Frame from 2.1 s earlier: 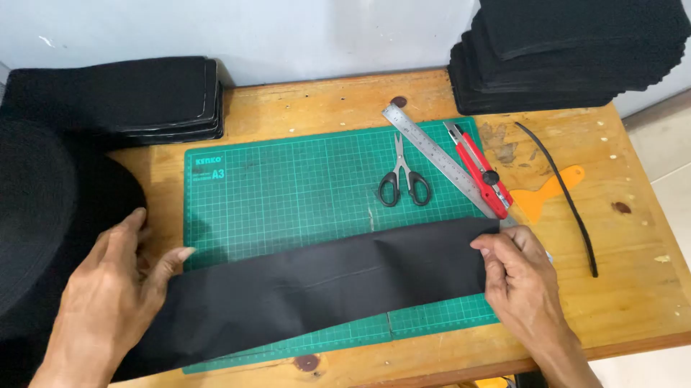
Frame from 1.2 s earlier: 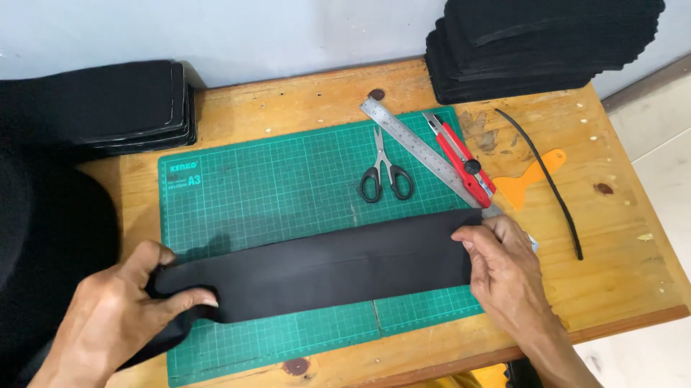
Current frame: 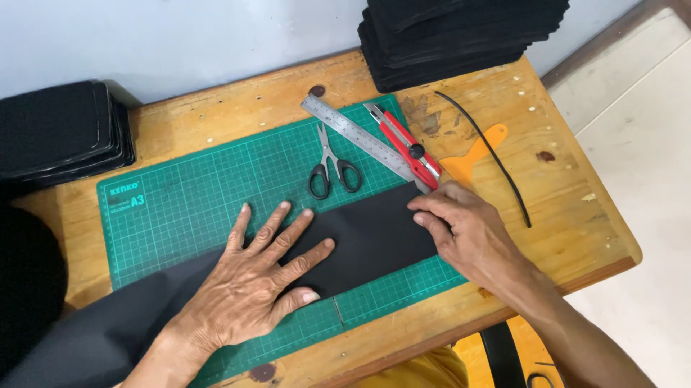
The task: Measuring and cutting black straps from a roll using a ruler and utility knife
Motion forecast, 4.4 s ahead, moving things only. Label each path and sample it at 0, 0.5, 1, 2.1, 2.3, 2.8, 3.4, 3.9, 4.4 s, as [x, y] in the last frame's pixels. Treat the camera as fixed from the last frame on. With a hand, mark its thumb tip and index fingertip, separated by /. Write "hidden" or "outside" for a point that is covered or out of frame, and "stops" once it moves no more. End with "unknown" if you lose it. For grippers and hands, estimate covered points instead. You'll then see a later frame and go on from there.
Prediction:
wide black strap: [275, 264] [274, 256] [267, 249] [272, 253] [274, 252] [281, 250] stops
left hand: [316, 297]/[332, 241] [310, 287]/[329, 237] [304, 279]/[323, 231] [332, 282]/[349, 232] [329, 280]/[345, 234] [331, 279]/[346, 234] [390, 256]/[366, 232] [395, 255]/[402, 202] [395, 255]/[402, 202]
right hand: [417, 215]/[408, 204] [420, 217]/[411, 195] [409, 214]/[396, 191] [413, 230]/[396, 201] [419, 236]/[402, 212] [423, 235]/[404, 211] stops

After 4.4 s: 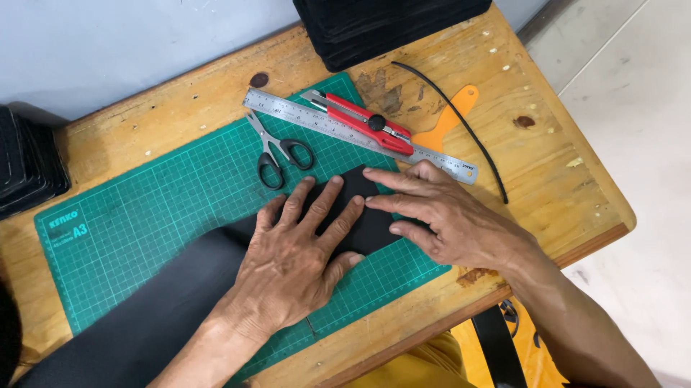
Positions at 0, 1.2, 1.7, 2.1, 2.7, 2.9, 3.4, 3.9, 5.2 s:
wide black strap: [229, 267] [232, 266] [230, 266] [231, 265] [231, 266] [231, 265] [231, 266] [218, 275] [219, 279]
left hand: [359, 258]/[360, 198] [360, 256]/[362, 197] [359, 255]/[361, 196] [361, 255]/[361, 195] [361, 255]/[361, 195] [362, 255]/[362, 195] [361, 256]/[360, 196] [282, 292]/[274, 231] [215, 331]/[236, 278]
right hand: [389, 229]/[365, 203] [393, 218]/[379, 180] [387, 233]/[371, 205] [388, 231]/[374, 205] [383, 235]/[373, 203] [386, 232]/[372, 202] [381, 242]/[372, 212] [378, 242]/[367, 215] [374, 241]/[365, 217]

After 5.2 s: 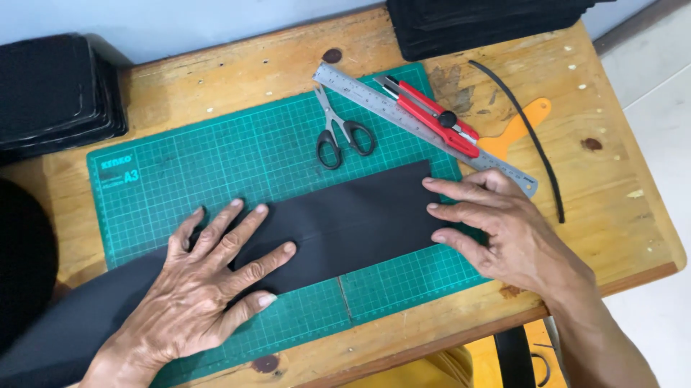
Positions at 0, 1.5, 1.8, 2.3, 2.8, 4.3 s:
left hand: [267, 299]/[292, 250] [239, 286]/[262, 236] [239, 285]/[266, 240] [237, 288]/[267, 250] [286, 364]/[262, 254] [355, 253]/[363, 199]
right hand: [432, 237]/[427, 212] [442, 233]/[429, 213] [442, 232]/[428, 213] [444, 231]/[428, 210] [445, 230]/[429, 213] [422, 231]/[440, 218]

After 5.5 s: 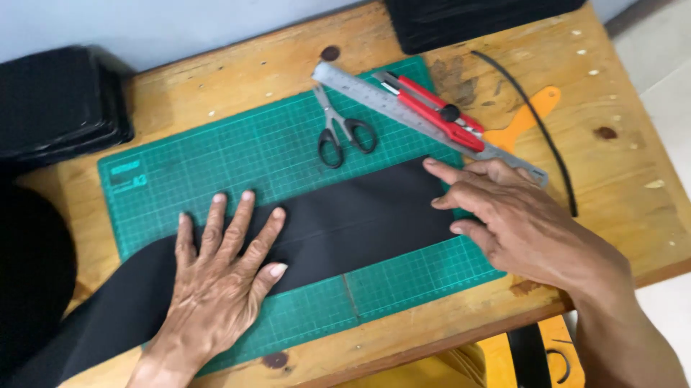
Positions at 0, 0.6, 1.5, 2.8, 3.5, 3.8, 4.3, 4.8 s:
left hand: [281, 270]/[280, 214] [267, 269]/[265, 217] [269, 271]/[269, 217] [275, 267]/[271, 216] [270, 274]/[272, 219] [268, 278]/[282, 231] [273, 288]/[304, 243] [277, 293]/[305, 243]
right hand: [453, 229]/[439, 211] [456, 225]/[438, 212] [430, 237]/[431, 209] [446, 227]/[440, 215] [451, 228]/[440, 211] [447, 228]/[438, 212] [423, 227]/[428, 209] [295, 315]/[301, 217]

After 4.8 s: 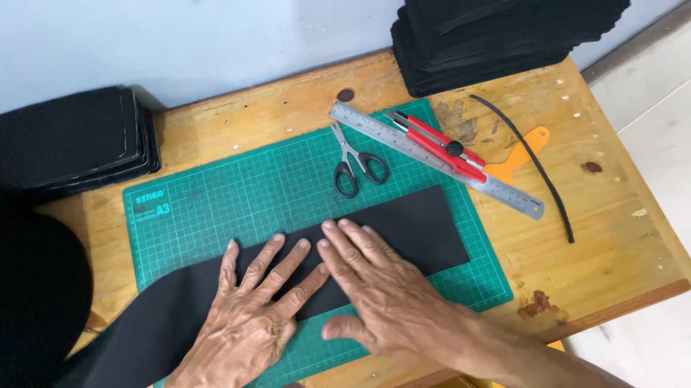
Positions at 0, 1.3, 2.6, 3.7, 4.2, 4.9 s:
left hand: [294, 317]/[325, 267] [279, 314]/[322, 266] [273, 314]/[276, 264] [277, 319]/[270, 253] [271, 314]/[263, 258] [269, 311]/[274, 270]
right hand: [320, 337]/[322, 242] [449, 259]/[426, 213] [465, 252]/[429, 211] [460, 252]/[426, 212] [461, 252]/[429, 214] [432, 215]/[420, 192]

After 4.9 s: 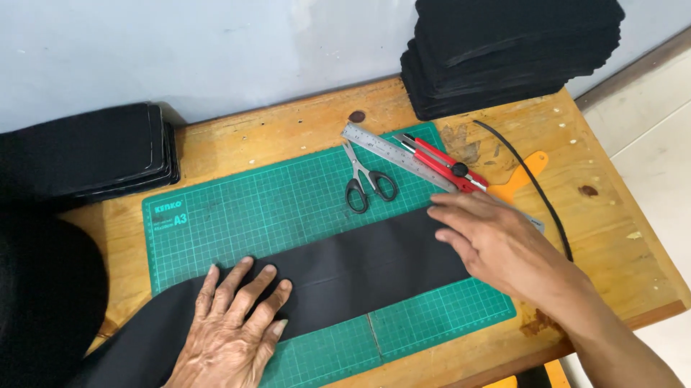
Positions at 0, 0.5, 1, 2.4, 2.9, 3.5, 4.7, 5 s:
steel ruler: [437, 176] [431, 172] [434, 174] [295, 294] [277, 299] [261, 301] stops
left hand: [282, 324]/[288, 284] [279, 326]/[283, 288] [277, 330]/[279, 291] [273, 329]/[277, 291] [282, 329]/[273, 290] [261, 326]/[257, 284] [265, 322]/[261, 276] [265, 323]/[260, 275]
right hand: [440, 234]/[429, 211] [441, 184]/[448, 171] [435, 184]/[443, 164] [314, 308]/[300, 280] [374, 296]/[370, 255] [388, 290]/[387, 249] stops

